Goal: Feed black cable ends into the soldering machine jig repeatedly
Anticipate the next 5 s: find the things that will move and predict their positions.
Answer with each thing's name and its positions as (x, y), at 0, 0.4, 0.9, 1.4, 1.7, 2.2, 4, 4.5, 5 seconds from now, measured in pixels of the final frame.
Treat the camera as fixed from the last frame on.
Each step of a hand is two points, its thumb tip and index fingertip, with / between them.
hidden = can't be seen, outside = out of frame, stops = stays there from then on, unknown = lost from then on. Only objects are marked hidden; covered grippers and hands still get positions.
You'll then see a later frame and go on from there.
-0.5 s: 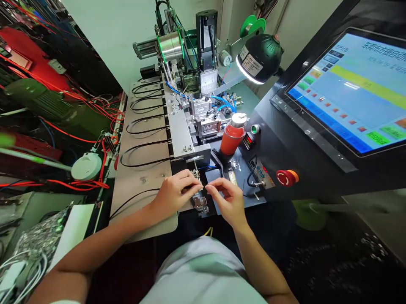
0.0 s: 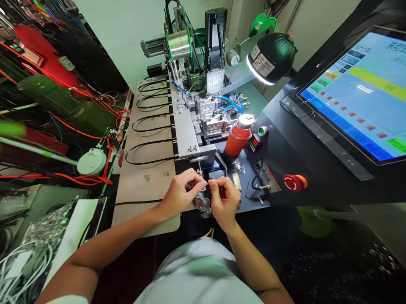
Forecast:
black cable: (122, 203) (121, 200) (120, 201) (120, 199) (119, 202) (121, 197) (122, 168) (127, 177) (131, 185)
left hand: (206, 182)/(203, 189) (194, 173)/(193, 181) (195, 173)/(194, 180) (195, 175)/(196, 174) (193, 180)/(199, 178) (187, 177)/(187, 178) (182, 176)/(189, 178) (206, 188)/(205, 192) (202, 178)/(202, 185)
right hand: (211, 181)/(211, 190) (218, 178)/(218, 186) (214, 175)/(213, 184) (203, 168)/(206, 179) (204, 169)/(207, 179) (214, 177)/(206, 174) (215, 199)/(210, 198) (210, 189)/(210, 195) (213, 181)/(211, 187)

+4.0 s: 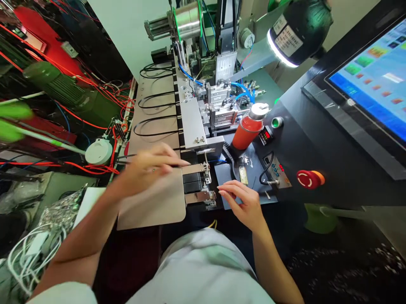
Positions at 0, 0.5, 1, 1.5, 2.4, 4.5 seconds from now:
black cable: (127, 158) (134, 167) (137, 175) (133, 170) (127, 170) (132, 147)
left hand: (189, 168)/(196, 171) (213, 181)/(212, 185) (209, 170)/(209, 178) (201, 164)/(200, 173) (200, 166)/(202, 166) (89, 173)/(101, 178)
right hand: (222, 192)/(217, 192) (217, 183)/(216, 188) (221, 174)/(218, 180) (228, 172)/(226, 178) (210, 161)/(213, 171) (219, 198)/(212, 196)

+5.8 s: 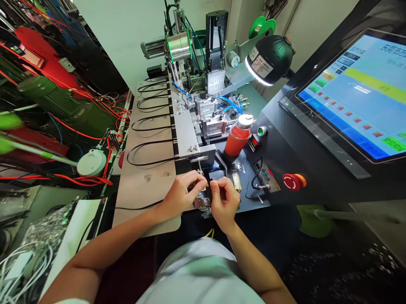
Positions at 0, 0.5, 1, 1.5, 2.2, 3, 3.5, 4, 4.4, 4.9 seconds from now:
black cable: (118, 208) (118, 207) (118, 206) (121, 197) (120, 190) (125, 173) (123, 171) (121, 169) (130, 182) (137, 184)
left hand: (206, 181)/(205, 189) (195, 173)/(195, 181) (195, 173)/(196, 179) (193, 176)/(200, 173) (189, 177)/(189, 178) unknown
right hand: (212, 182)/(210, 190) (217, 179)/(217, 186) (208, 171)/(209, 181) (204, 169)/(206, 179) (218, 175)/(210, 170) (220, 207)/(214, 206) (213, 204)/(206, 203) (212, 204)/(206, 203) (212, 192)/(210, 191) (216, 183)/(215, 190)

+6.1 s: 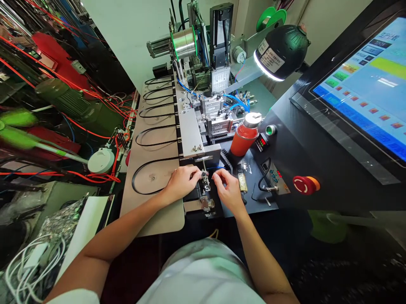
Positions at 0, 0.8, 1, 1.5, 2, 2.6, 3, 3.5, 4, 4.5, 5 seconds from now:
left hand: (200, 172)/(200, 179) (200, 173)/(200, 175) (197, 177)/(206, 175) (196, 175)/(197, 175) (195, 171)/(191, 173) (212, 205)/(210, 193) (217, 203)/(212, 199) stops
right hand: (214, 174)/(213, 182) (208, 168)/(212, 178) (208, 168)/(211, 178) (214, 176)/(205, 174) (250, 201)/(243, 199) (257, 197)/(256, 201) (269, 206)/(265, 202) (246, 196)/(241, 196) (241, 194)/(234, 193) (239, 196)/(232, 197) (237, 198)/(231, 201)

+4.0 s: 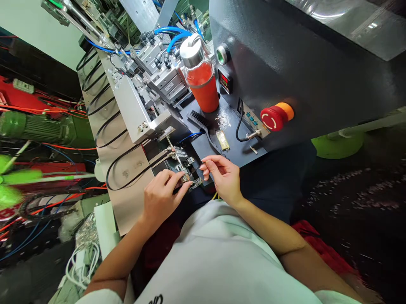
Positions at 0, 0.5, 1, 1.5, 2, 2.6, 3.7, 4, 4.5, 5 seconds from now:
left hand: (188, 181)/(183, 175) (187, 181)/(183, 175) (188, 180)/(184, 176) (189, 179)/(185, 177) (189, 179)/(185, 177) (188, 179)/(185, 178) (191, 182)/(183, 174) (189, 178)/(185, 176) (192, 182)/(186, 178) (69, 229)/(73, 223)
right hand: (206, 161)/(203, 162) (207, 164)/(201, 167) (204, 167)/(201, 172) (202, 166)/(203, 173) (202, 166)/(204, 174) (202, 168)/(203, 174) (209, 160)/(213, 168) (225, 165)/(228, 173) (240, 150)/(237, 147) (192, 184)/(194, 182)

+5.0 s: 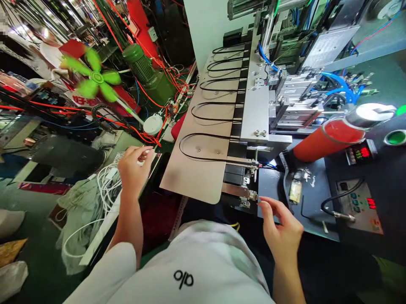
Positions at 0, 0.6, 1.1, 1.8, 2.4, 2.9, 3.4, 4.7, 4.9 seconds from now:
black cable: hidden hidden hidden (161, 161) (179, 171) (177, 173) (180, 160) (178, 155) (176, 153)
left hand: (152, 151)/(153, 149) (138, 157)/(140, 156) (155, 159)/(152, 160) (185, 127)/(184, 134) (259, 189)/(256, 194) (261, 192)/(257, 195) (277, 177)/(266, 185) (257, 161)/(252, 167) (250, 158)/(246, 165)
right hand: (263, 203)/(259, 201) (253, 197)/(252, 201) (282, 214)/(280, 206) (291, 209)/(280, 208) (267, 196)/(262, 196) (273, 195)/(265, 199) (282, 180)/(273, 185) (275, 170)/(267, 176) (281, 172)/(275, 181)

